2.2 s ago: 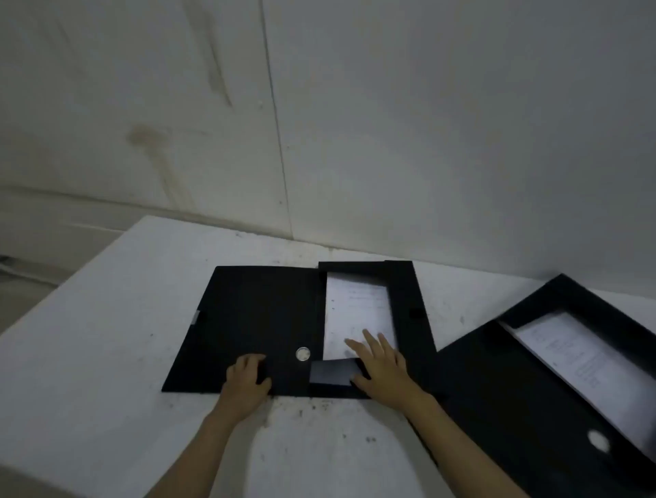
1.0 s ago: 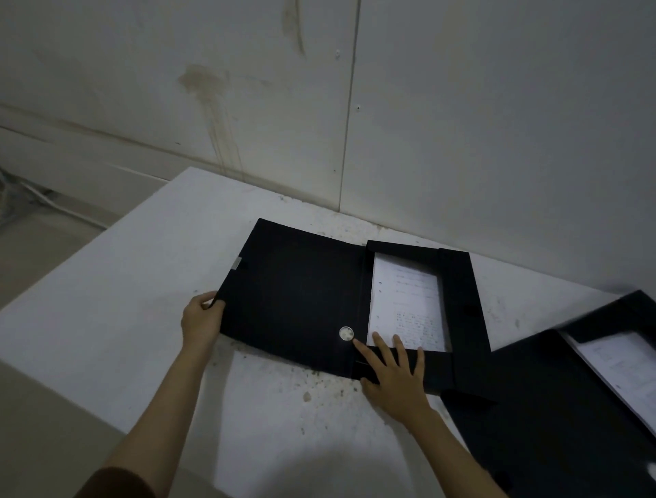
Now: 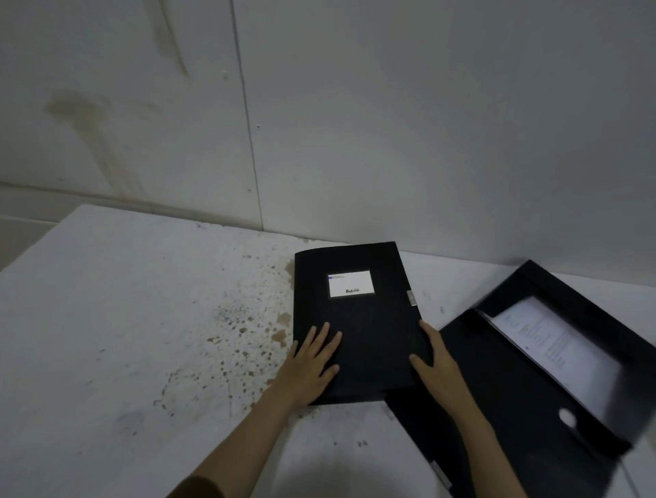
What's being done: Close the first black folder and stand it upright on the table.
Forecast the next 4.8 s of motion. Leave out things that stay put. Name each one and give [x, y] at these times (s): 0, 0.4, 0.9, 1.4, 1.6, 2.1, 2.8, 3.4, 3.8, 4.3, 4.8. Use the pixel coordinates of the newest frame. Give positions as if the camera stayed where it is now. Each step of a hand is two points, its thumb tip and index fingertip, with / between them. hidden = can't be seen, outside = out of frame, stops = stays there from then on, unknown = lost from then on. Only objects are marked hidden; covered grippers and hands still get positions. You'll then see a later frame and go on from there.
black box folder: [356, 323] [351, 327] [353, 327] [340, 331] [308, 308] [138, 248] [80, 220] [38, 192] [58, 170] [65, 175] [58, 175]
left hand: [339, 363]/[339, 329] [333, 367]/[328, 338] [339, 367]/[333, 331] [302, 343]/[279, 326] [249, 328]/[223, 317] outside outside [6, 249]/outside [25, 218]/outside [32, 215]/outside outside
right hand: [410, 358]/[417, 320] [382, 319]/[401, 290] [387, 324]/[395, 299] [385, 348]/[401, 323] [356, 317]/[367, 300] [168, 235]/[166, 218] [26, 264]/[56, 215] outside outside outside outside

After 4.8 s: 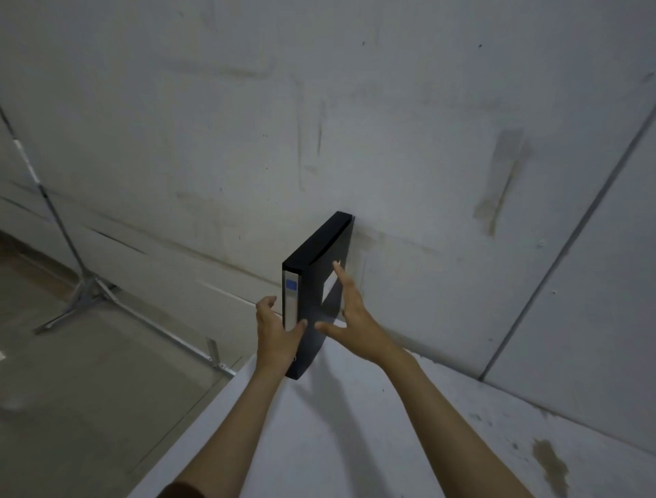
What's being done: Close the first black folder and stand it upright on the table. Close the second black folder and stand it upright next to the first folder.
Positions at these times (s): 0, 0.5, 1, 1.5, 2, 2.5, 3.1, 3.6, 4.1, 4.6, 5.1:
black box folder: [318, 291] [342, 317] stops
left hand: [305, 323]/[274, 300] [385, 394]/[371, 373] outside outside outside outside outside outside outside outside outside
right hand: [313, 323]/[335, 261] [429, 426]/[433, 351] outside outside outside outside outside unknown

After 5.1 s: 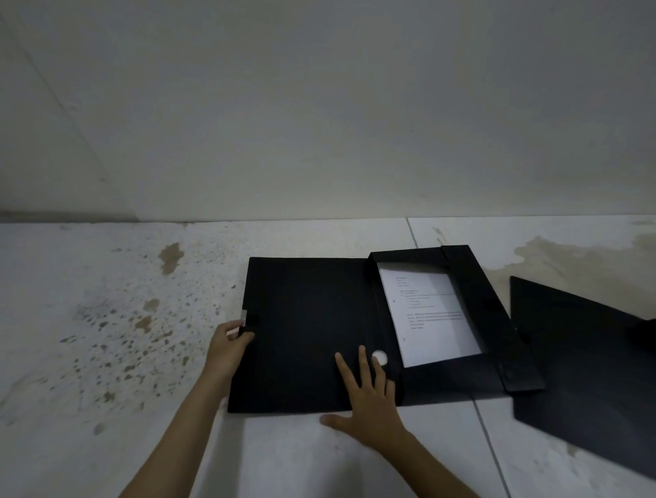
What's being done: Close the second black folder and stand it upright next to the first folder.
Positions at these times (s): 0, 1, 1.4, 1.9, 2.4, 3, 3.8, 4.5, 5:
black box folder: [381, 329] [445, 324] [439, 327] [361, 339] [355, 336] [162, 356] outside outside outside
left hand: [251, 329]/[246, 319] [408, 365]/[417, 336] [400, 359]/[407, 334] [319, 343]/[312, 352] [322, 352]/[313, 330] [56, 350]/[67, 351] outside outside outside
right hand: [319, 416]/[340, 351] [510, 362]/[554, 353] [480, 347]/[500, 330] [402, 358]/[419, 335] [391, 346]/[420, 316] [192, 348]/[216, 304] outside outside outside

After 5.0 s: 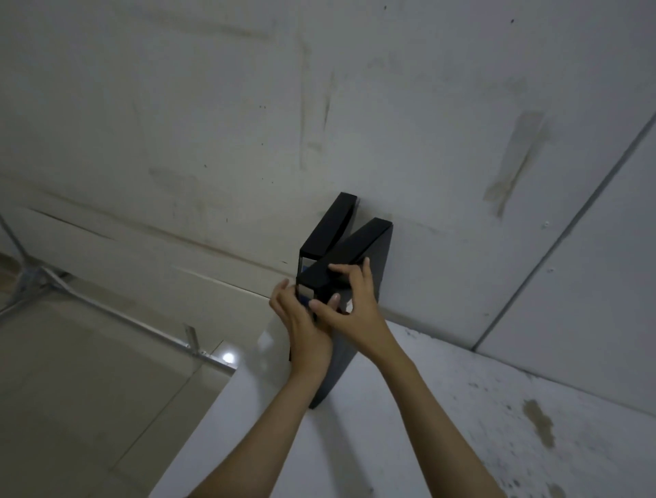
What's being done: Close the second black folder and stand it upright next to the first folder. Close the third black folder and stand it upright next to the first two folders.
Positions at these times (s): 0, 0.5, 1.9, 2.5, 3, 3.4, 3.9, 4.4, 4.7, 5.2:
black box folder: [348, 298] [352, 281] [354, 285] [354, 285] hidden hidden hidden hidden hidden hidden
left hand: [337, 296]/[298, 275] [345, 293]/[288, 258] [373, 331]/[324, 292] outside outside outside outside outside outside outside
right hand: [310, 303]/[325, 270] [321, 280]/[341, 255] [381, 342]/[420, 289] outside outside outside outside outside outside outside

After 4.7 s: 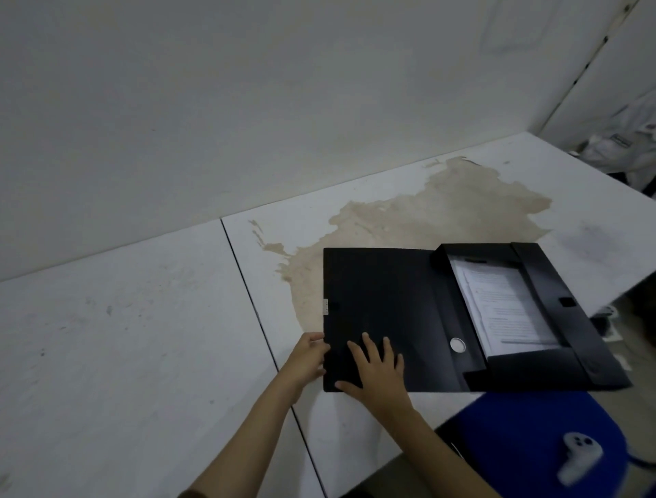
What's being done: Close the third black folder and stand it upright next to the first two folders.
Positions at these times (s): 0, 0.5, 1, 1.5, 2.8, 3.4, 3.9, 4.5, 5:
black box folder: [456, 318] [458, 318] [459, 317] [452, 320] [284, 304] [295, 314] [293, 315] [245, 325] outside
left hand: [329, 345]/[330, 338] [343, 337]/[339, 325] [338, 341]/[330, 331] [323, 341]/[329, 339] [258, 322]/[262, 292] [285, 368]/[257, 319] [289, 367]/[255, 314] [195, 352]/[160, 341] outside
right hand: [337, 379]/[350, 337] [352, 407]/[359, 368] [343, 388]/[353, 343] [348, 370]/[338, 336] [332, 258]/[305, 262] [323, 332]/[343, 292] [312, 328]/[339, 285] [269, 329]/[293, 278] outside

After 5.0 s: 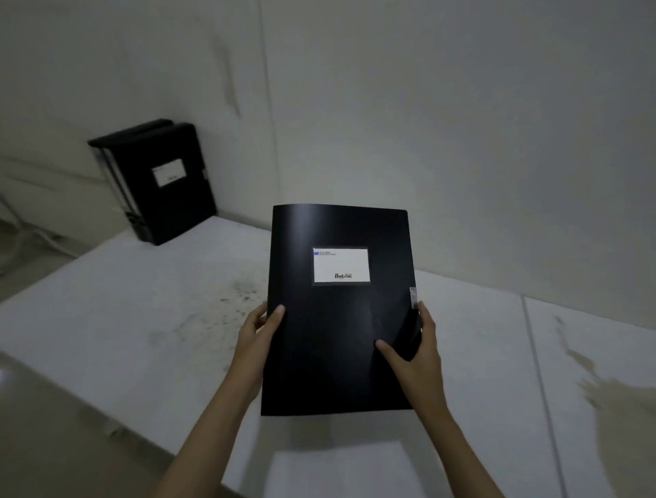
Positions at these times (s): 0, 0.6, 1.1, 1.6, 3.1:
black box folder: [341, 308] [222, 250] [171, 218] [132, 190] [159, 168]
left hand: [283, 307]/[278, 301] [169, 266]/[159, 240] [133, 217]/[124, 211] [132, 215]/[115, 205] [166, 203]/[135, 193]
right hand: [377, 344]/[417, 302] [261, 258]/[284, 235] [213, 218]/[229, 197] [92, 190]/[97, 152] [132, 173]/[142, 150]

